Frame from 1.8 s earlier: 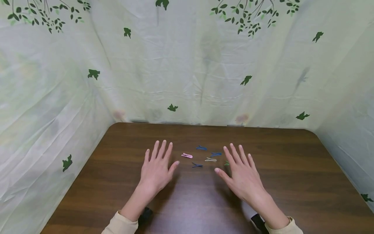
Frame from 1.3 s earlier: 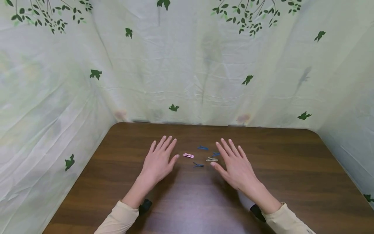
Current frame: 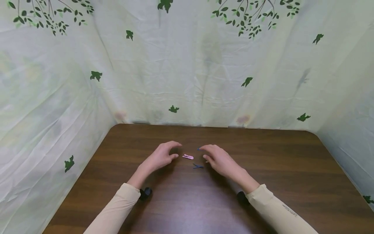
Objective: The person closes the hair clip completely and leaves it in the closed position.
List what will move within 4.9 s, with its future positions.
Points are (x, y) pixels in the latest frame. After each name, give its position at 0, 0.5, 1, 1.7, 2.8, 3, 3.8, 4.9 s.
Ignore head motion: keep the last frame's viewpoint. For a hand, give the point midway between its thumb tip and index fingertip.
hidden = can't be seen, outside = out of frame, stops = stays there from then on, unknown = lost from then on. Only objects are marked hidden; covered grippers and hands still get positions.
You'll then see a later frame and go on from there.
pink hair clip: (188, 157) (188, 157) (188, 157) (188, 157) (189, 156) (190, 156) (196, 154) (204, 161)
left hand: (175, 150) (175, 152) (176, 154) (177, 155) (175, 156) (176, 155) (179, 153) (187, 161)
right hand: (196, 153) (191, 154) (187, 155) (184, 158) (186, 157) (187, 156) (194, 155) (202, 163)

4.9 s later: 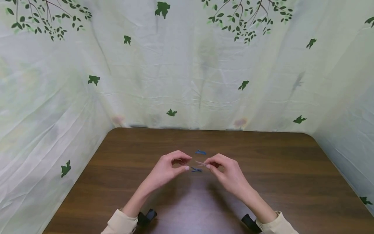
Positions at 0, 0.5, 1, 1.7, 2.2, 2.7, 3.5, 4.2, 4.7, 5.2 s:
pink hair clip: (202, 164) (204, 170) (205, 177) (204, 180) (205, 178) (205, 178) (201, 178) (197, 178) (193, 179) (189, 176)
left hand: (185, 164) (189, 170) (196, 178) (197, 180) (197, 179) (198, 177) (194, 180) (188, 180) (183, 180) (179, 177)
right hand: (200, 166) (203, 172) (203, 178) (202, 182) (202, 179) (202, 178) (199, 178) (194, 179) (190, 181) (186, 179)

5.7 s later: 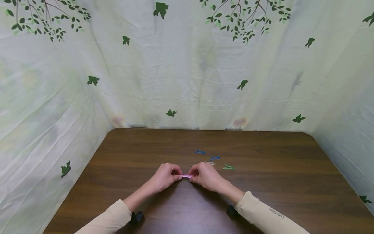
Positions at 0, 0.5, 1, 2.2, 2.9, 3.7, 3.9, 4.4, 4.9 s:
blue hair clip: (197, 169) (197, 169) (197, 169) (197, 169) (196, 170) (195, 169) (196, 168) (200, 166) (204, 168)
left hand: (177, 177) (176, 177) (176, 178) (180, 168) (181, 168) (180, 168) (180, 168) (182, 167) (185, 169)
right hand: (184, 178) (183, 179) (184, 179) (195, 168) (192, 169) (192, 169) (193, 168) (197, 167) (201, 167)

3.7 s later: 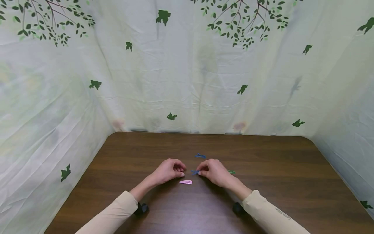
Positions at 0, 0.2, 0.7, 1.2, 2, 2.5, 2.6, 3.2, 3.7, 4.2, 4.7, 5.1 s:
blue hair clip: (196, 172) (197, 172) (201, 170) (205, 171) (208, 176) (206, 181) (206, 182) (206, 183) (207, 179) stops
left hand: (180, 172) (180, 172) (182, 171) (185, 173) (194, 179) (197, 184) (198, 185) (198, 186) (199, 182) stops
right hand: (192, 173) (193, 172) (198, 170) (201, 171) (205, 179) (203, 183) (203, 183) (203, 184) (205, 181) stops

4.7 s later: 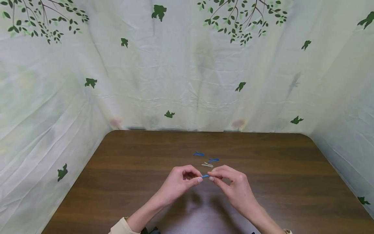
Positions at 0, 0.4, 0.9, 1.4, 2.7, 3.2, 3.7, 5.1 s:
left hand: (198, 178) (197, 178) (195, 176) (195, 175) (193, 179) (192, 180) (192, 180) (187, 166)
right hand: (204, 177) (203, 177) (202, 175) (201, 174) (200, 179) (199, 179) (200, 180) (202, 168)

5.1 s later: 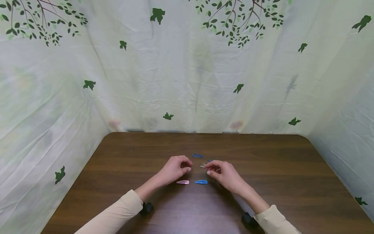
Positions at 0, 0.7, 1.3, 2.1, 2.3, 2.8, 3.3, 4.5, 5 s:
blue hair clip: (198, 156) (198, 156) (198, 156) (197, 156) (197, 156) (198, 157) (198, 156) (201, 157) (205, 160)
left hand: (186, 168) (185, 158) (184, 156) (186, 156) (186, 156) (186, 156) (185, 156) (183, 156) (185, 159)
right hand: (201, 170) (199, 158) (198, 156) (194, 156) (194, 156) (194, 156) (195, 156) (198, 157) (202, 161)

